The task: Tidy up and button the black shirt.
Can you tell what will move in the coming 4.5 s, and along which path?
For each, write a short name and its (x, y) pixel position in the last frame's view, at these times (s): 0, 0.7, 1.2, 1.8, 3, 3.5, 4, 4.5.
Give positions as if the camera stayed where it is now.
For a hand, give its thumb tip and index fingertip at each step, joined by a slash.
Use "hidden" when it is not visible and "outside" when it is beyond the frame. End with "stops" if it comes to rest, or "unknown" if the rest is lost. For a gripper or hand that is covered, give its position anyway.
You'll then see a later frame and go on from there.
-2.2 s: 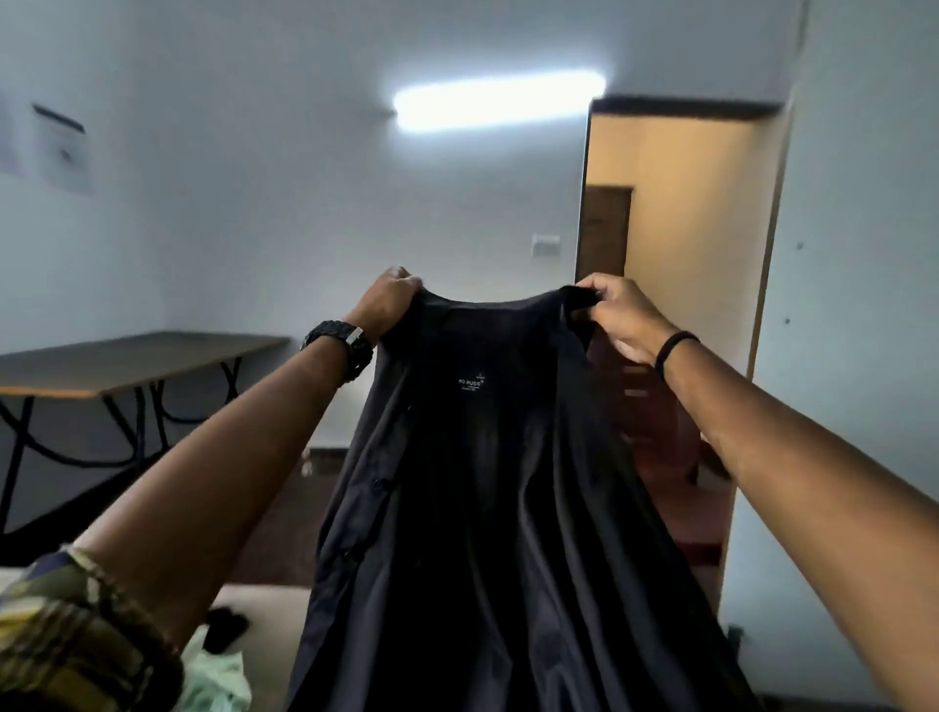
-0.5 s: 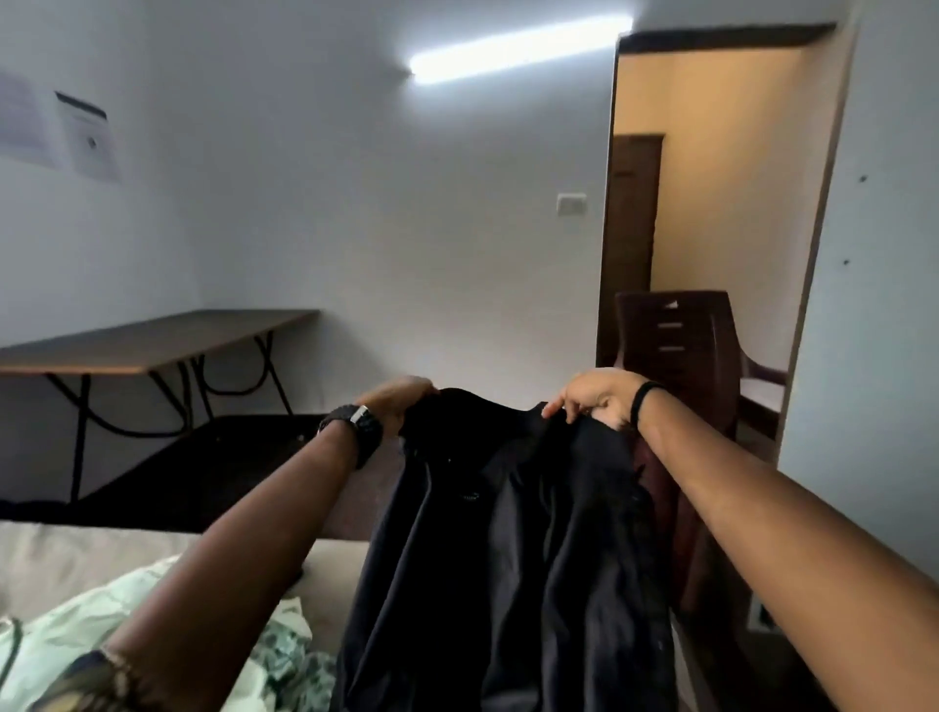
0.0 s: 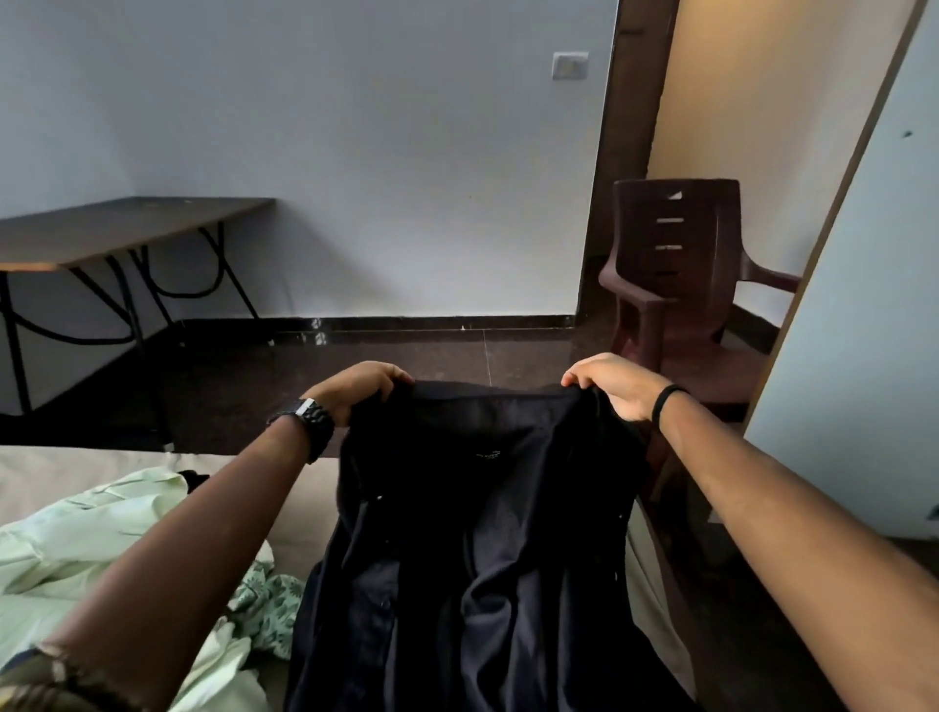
black button-up shirt: (484, 565) (487, 569) (493, 555) (500, 568) (488, 578) (473, 558) (491, 377) (481, 675)
left hand: (376, 402)/(411, 392) (425, 405)/(415, 418) (404, 368)/(405, 348) (365, 397)/(379, 396) (434, 328)/(453, 331) (445, 302)/(428, 297) outside (408, 492)/(410, 479)
right hand: (587, 389)/(564, 391) (544, 387)/(563, 393) (580, 376)/(575, 383) (616, 363)/(579, 380) (601, 350)/(576, 356) (550, 295)/(564, 287) outside (492, 461)/(506, 463)

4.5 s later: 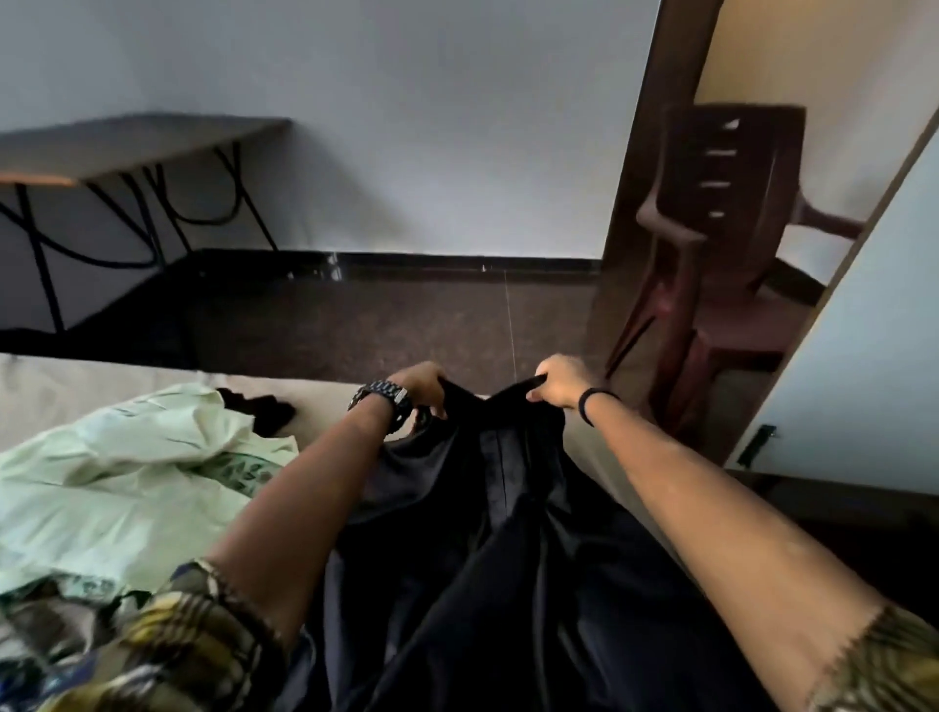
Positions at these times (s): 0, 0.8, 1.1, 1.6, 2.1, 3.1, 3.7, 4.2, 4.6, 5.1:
black button-up shirt: (506, 587) (488, 557) (489, 584) (484, 592) (488, 589) (490, 595) (488, 598) (488, 593) (485, 591) (474, 611)
left hand: (440, 419)/(441, 407) (450, 455)/(449, 444) (456, 488)/(451, 476) (458, 492)/(460, 495) (470, 490)/(475, 486) (476, 498)/(478, 497) (479, 499)/(481, 498) (470, 496)/(457, 492) (467, 485)/(456, 479) (453, 543)/(454, 521)
right hand: (524, 394)/(539, 396) (481, 462)/(476, 448) (482, 487)/(497, 486) (482, 492)/(492, 488) (489, 485)/(491, 475) (488, 500)/(493, 490) (485, 503)/(499, 488) (486, 497)/(497, 486) (481, 493)/(488, 481) (484, 593)/(475, 541)

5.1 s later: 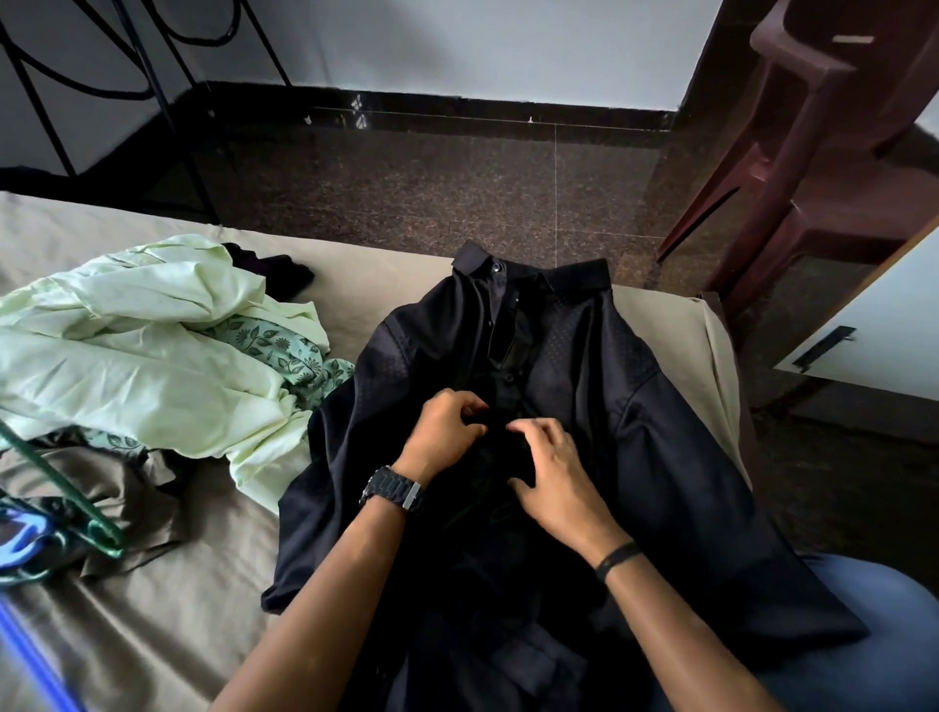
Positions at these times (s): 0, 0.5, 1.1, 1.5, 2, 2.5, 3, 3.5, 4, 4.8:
black button-up shirt: (499, 492) (502, 499) (501, 501) (507, 505) (505, 509) (504, 512) (505, 514) (509, 514) (510, 514) (517, 512)
left hand: (481, 426)/(483, 404) (482, 433)/(478, 416) (487, 430)/(483, 418) (489, 430)/(485, 427) (498, 434)/(498, 434) (505, 434)/(508, 434) (504, 434)/(501, 432) (506, 426)/(506, 427) (513, 431)/(494, 422) (501, 415)/(495, 409)
right hand: (511, 478)/(505, 427) (530, 434)/(518, 431) (520, 455)/(521, 437) (522, 434)/(523, 439) (518, 433)/(515, 435) (516, 439)/(523, 427) (510, 438)/(515, 419) (509, 440)/(532, 415) (516, 433)/(534, 408) (514, 416)/(533, 407)

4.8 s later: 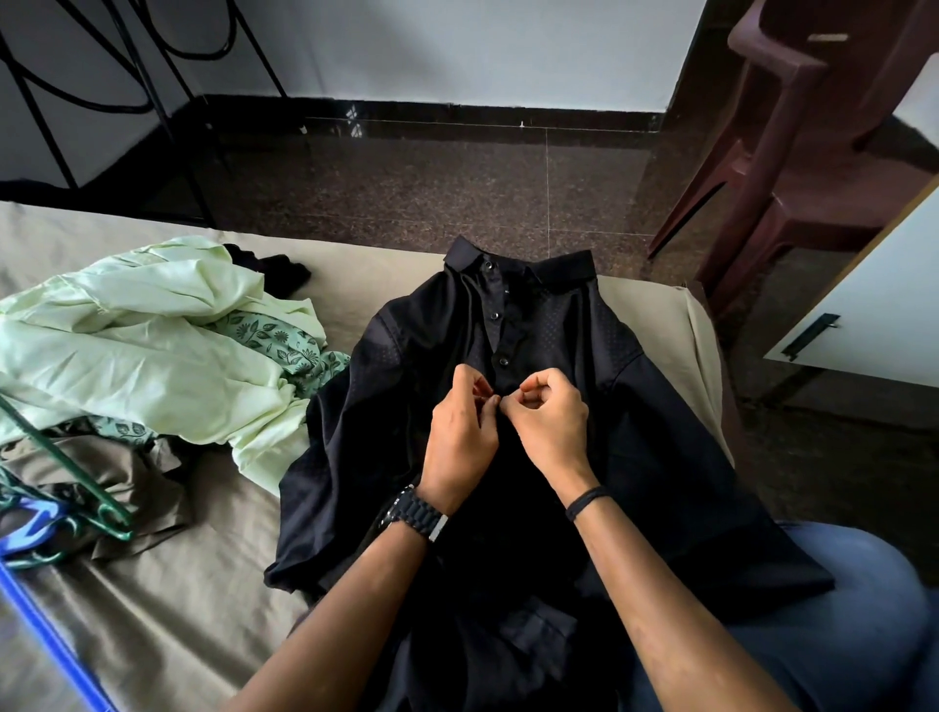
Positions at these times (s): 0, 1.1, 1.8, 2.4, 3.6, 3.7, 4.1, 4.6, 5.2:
left hand: (490, 397)/(484, 390) (501, 397)/(469, 398) (486, 413)/(457, 413) (495, 401)/(466, 405) (495, 397)/(464, 403) (491, 400)/(458, 405) (490, 404)/(458, 407) (487, 396)/(454, 397) (479, 412)/(489, 394)
right hand: (502, 398)/(520, 388) (509, 409)/(507, 406) (501, 413)/(500, 408) (510, 400)/(505, 406) (511, 402)/(507, 408) (511, 404)/(503, 410) (509, 404)/(500, 411) (507, 400)/(504, 399) (504, 420)/(508, 412)

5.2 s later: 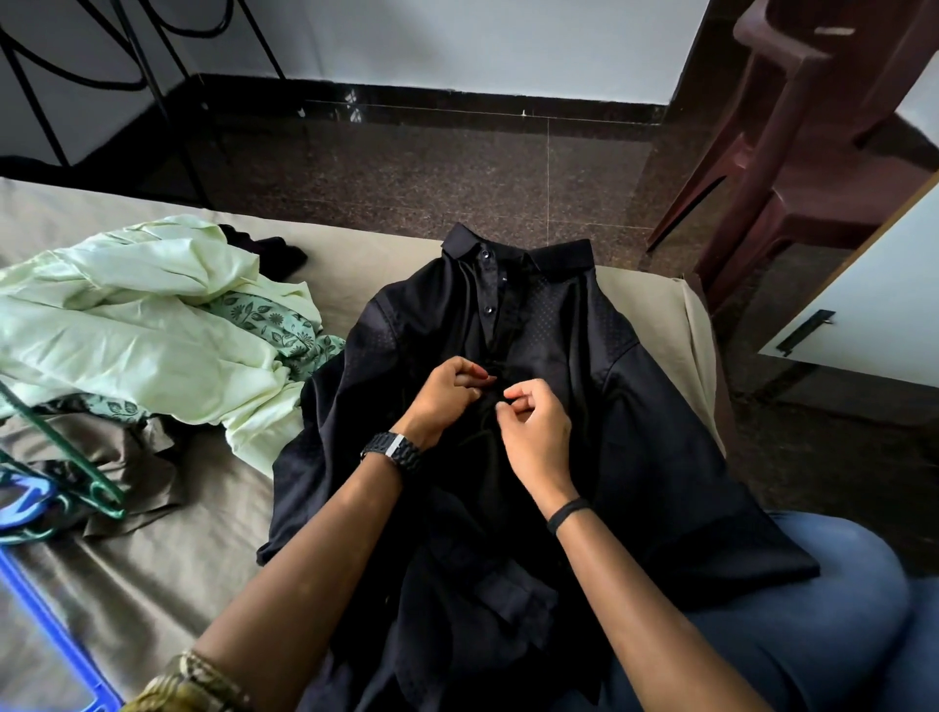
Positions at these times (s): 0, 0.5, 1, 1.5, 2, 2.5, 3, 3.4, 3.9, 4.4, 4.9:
black button-up shirt: (487, 470) (488, 469) (474, 493) (476, 503) (479, 505) (479, 495) (487, 493) (486, 493) (503, 470) (499, 457) (500, 467)
left hand: (475, 398)/(484, 381) (456, 441)/(462, 408) (454, 472)/(451, 453) (455, 487)/(463, 445) (464, 471)/(473, 440) (461, 460)/(458, 459) (471, 453)/(469, 448) (488, 428)/(496, 434) (525, 371)/(528, 384) (525, 375)/(522, 381) (490, 441)/(501, 433)
right hand: (499, 406)/(504, 398) (511, 509)/(503, 464) (492, 481)/(465, 468) (470, 486)/(491, 471) (498, 468)/(493, 471) (476, 469)/(476, 471) (480, 458)/(499, 442) (496, 432)/(509, 410) (529, 379)/(537, 356) (514, 430)/(531, 416) (530, 441)/(527, 417)

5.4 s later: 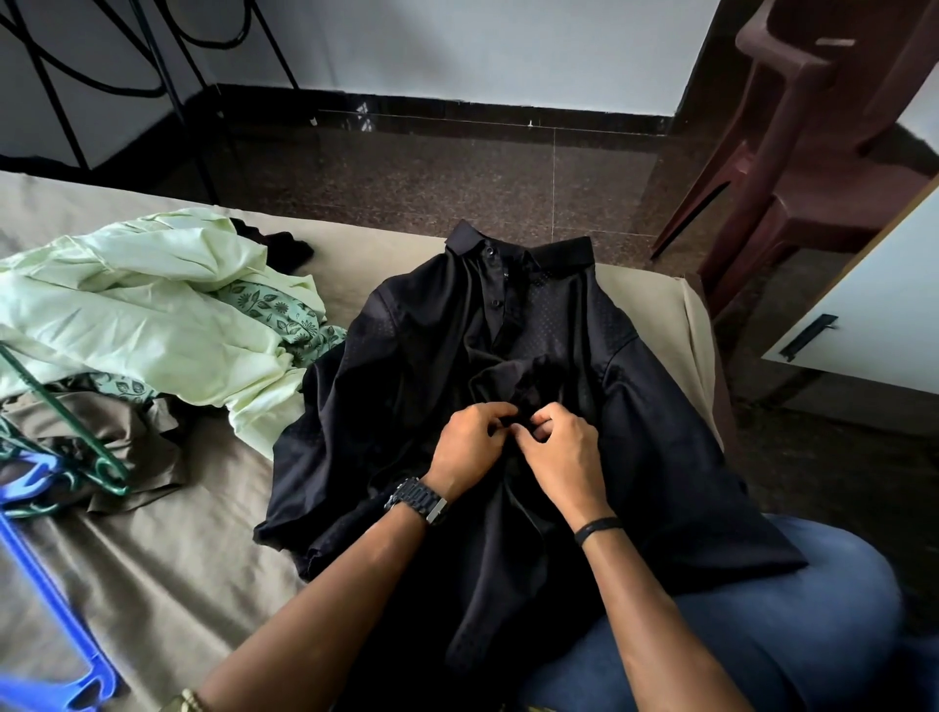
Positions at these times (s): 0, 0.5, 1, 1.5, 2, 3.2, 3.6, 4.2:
black button-up shirt: (499, 462) (505, 464) (507, 465) (508, 468) (508, 479) (510, 481) stops
left hand: (503, 428)/(515, 407) (521, 429)/(518, 429) (516, 435)/(516, 433) (511, 413)/(513, 410) (505, 426)/(510, 422) (510, 425)/(511, 421) (511, 422)/(512, 418) (512, 427)/(515, 408)
right hand: (512, 423)/(530, 423) (539, 420)/(547, 441) (542, 426)/(543, 410) (534, 429)/(532, 400) (522, 423)/(517, 390) (520, 417)/(526, 399) (517, 414)/(535, 396) (523, 428)/(537, 402)

